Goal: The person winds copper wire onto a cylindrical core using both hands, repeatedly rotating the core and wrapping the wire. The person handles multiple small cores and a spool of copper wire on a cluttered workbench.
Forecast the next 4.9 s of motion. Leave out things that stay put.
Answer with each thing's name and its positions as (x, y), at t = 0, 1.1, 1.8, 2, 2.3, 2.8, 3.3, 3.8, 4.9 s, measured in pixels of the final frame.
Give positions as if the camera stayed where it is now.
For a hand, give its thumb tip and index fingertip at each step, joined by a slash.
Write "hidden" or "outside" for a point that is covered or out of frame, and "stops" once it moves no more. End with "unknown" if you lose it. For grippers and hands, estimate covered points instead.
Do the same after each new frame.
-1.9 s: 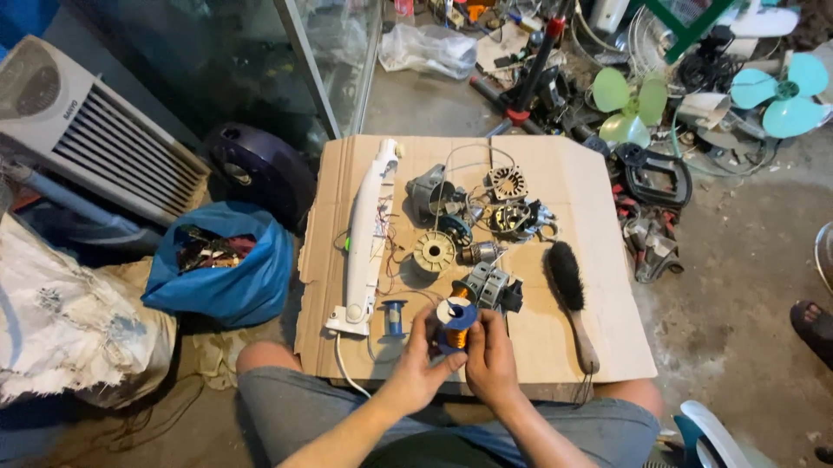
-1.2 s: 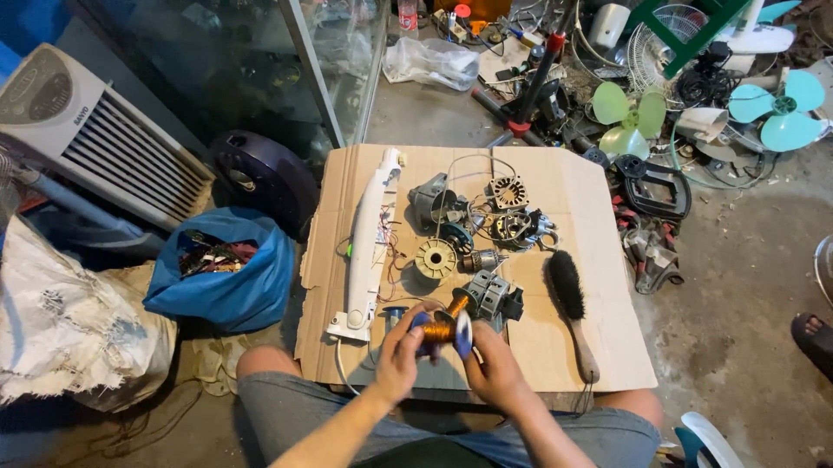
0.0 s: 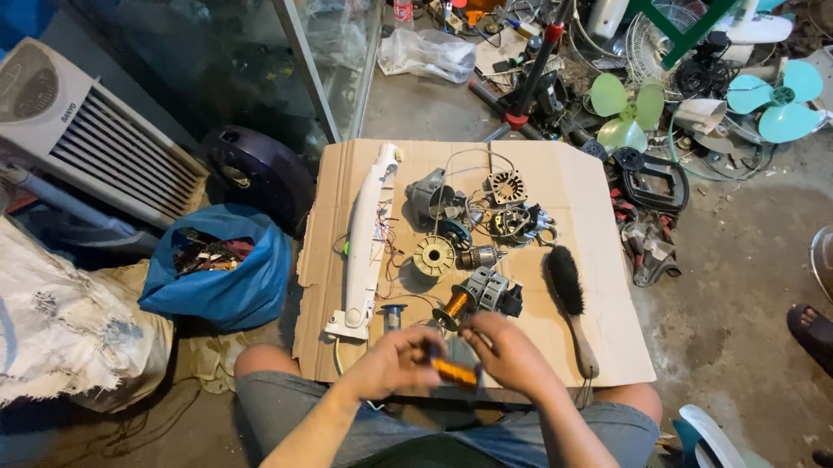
blue-flanged spool of copper wire: (453, 371) (426, 308) (441, 363) (423, 306) (440, 344) (436, 337) (422, 312) (415, 308) (424, 326)
left hand: (437, 377)/(443, 354) (423, 328)/(414, 307) (438, 376)/(434, 354) (413, 320)/(408, 308) (435, 359)/(433, 329) (434, 366)/(431, 335) (425, 340)/(412, 317) (413, 327)/(404, 313) (424, 339)/(410, 325)
right hand: (469, 336)/(460, 336) (453, 354)/(448, 363) (477, 326)/(480, 315) (459, 347)/(455, 333) (480, 319)/(482, 325) (470, 336)/(471, 346) (454, 353)/(455, 335) (456, 356)/(456, 334) (464, 343)/(465, 354)

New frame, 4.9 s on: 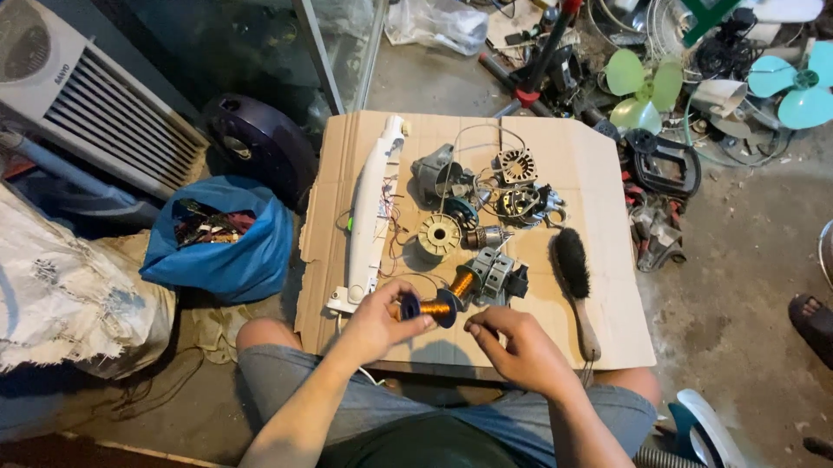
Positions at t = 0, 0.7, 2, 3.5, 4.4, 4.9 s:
blue-flanged spool of copper wire: (431, 308) (449, 343) (452, 344) (439, 305) stops
left hand: (430, 321)/(416, 307) (448, 364)/(437, 339) (446, 352)/(437, 336) (444, 332)/(427, 310) (437, 324)/(424, 296) (441, 316)/(429, 303)
right hand: (472, 327)/(472, 338) (474, 316)/(474, 323) (477, 309)/(473, 311) (477, 322)/(471, 326) (479, 315)/(473, 308) (479, 322)/(467, 327)

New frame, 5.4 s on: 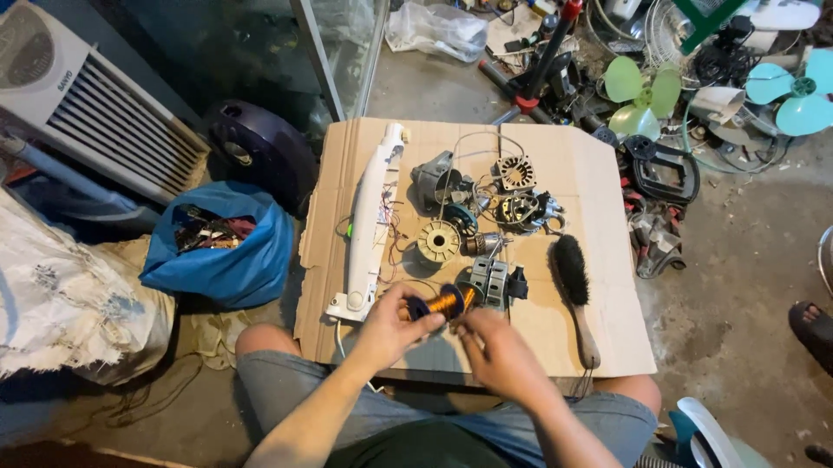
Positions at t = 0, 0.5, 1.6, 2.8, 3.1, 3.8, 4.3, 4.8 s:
blue-flanged spool of copper wire: (437, 304) (460, 334) (449, 358) (442, 299) (453, 344) (440, 327) (451, 354) (454, 345)
left hand: (442, 320)/(425, 306) (454, 352)/(454, 322) (434, 353)/(440, 334) (432, 324)/(429, 284) (433, 359)/(444, 321) (421, 347)/(434, 317) (430, 371)/(442, 336) (435, 357)/(448, 324)
right hand: (462, 334)/(455, 338) (470, 320)/(457, 310) (457, 330)/(444, 328) (463, 346)/(460, 345) (478, 319)/(477, 316) (484, 325)/(473, 313) (487, 311)/(484, 311) (490, 308)/(489, 308)

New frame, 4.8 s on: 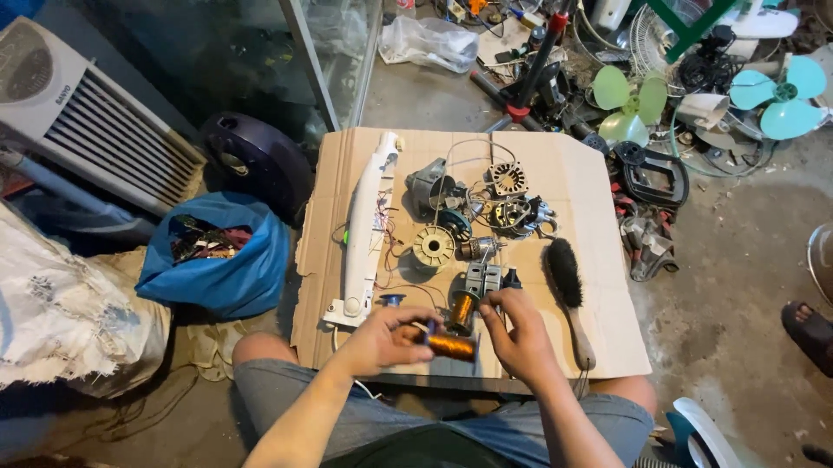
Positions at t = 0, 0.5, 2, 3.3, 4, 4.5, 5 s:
blue-flanged spool of copper wire: (450, 344) (448, 346) (420, 306) (441, 332) (433, 311) (437, 315) (434, 308)
left hand: (432, 356)/(444, 324) (427, 360)/(439, 322) (420, 311)/(409, 304) (439, 341)/(426, 327) (424, 310)/(413, 309) (431, 317)/(414, 311) (434, 315)/(426, 304)
right hand: (485, 308)/(484, 309) (476, 317)/(475, 311) (480, 318)/(485, 315) (457, 318)/(459, 323) (448, 356)/(467, 361) (480, 343)/(487, 284) (453, 336)/(456, 349)

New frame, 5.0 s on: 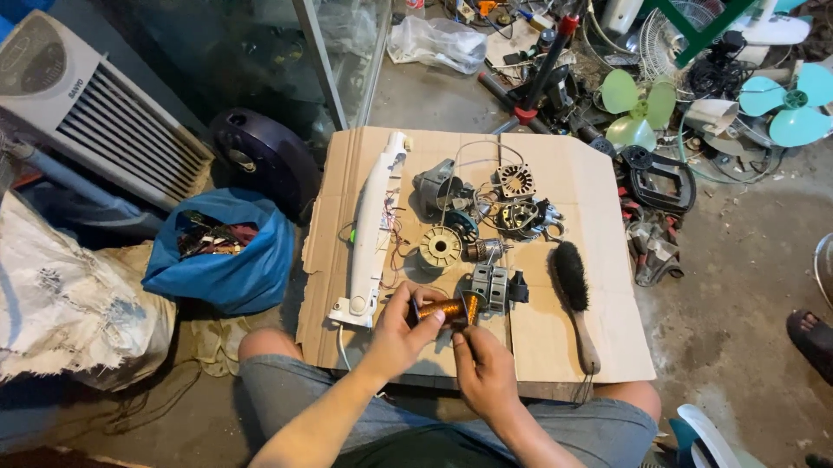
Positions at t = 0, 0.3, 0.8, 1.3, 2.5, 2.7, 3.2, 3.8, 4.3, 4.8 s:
blue-flanged spool of copper wire: (441, 309) (435, 307) (436, 311) (437, 322) (440, 319) (439, 329) (452, 336) (464, 326) (442, 323) (444, 350)
left hand: (441, 317)/(433, 305) (436, 323)/(434, 288) (435, 323)/(436, 295) (434, 334)/(432, 315) (439, 321)/(431, 293) (435, 332)/(437, 301) (447, 333)/(440, 319) (460, 333)/(450, 313) (439, 334)/(423, 310) (433, 356)/(442, 326)
right hand: (459, 338)/(462, 351) (467, 343)/(465, 346) (466, 344)/(466, 348) (465, 348)/(458, 351) (458, 356)/(470, 361) (460, 339)/(463, 347) (475, 323)/(473, 330) (489, 340)/(481, 344) (459, 363)/(462, 362) (471, 333)/(472, 336)

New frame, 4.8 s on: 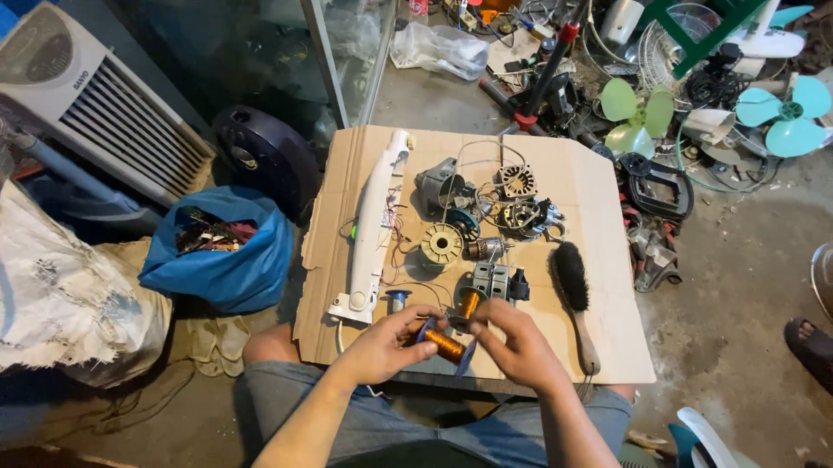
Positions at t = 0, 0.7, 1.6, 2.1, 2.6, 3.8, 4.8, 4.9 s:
blue-flanged spool of copper wire: (445, 343) (449, 355) (455, 363) (444, 340) (434, 320) (449, 357) (454, 347) (447, 335)
left hand: (434, 348)/(443, 319) (437, 366)/(443, 333) (439, 375)/(447, 338) (434, 363)/(431, 326) (426, 337)/(421, 307) (435, 371)/(443, 343) (442, 362)/(446, 330) (437, 347)/(435, 324)
right hand: (473, 326)/(473, 329) (481, 333)/(475, 326) (489, 334)/(491, 340) (479, 350)/(469, 344) (466, 349)/(467, 354) (468, 344)/(471, 344) (487, 323)/(487, 324) (484, 315)/(485, 310)

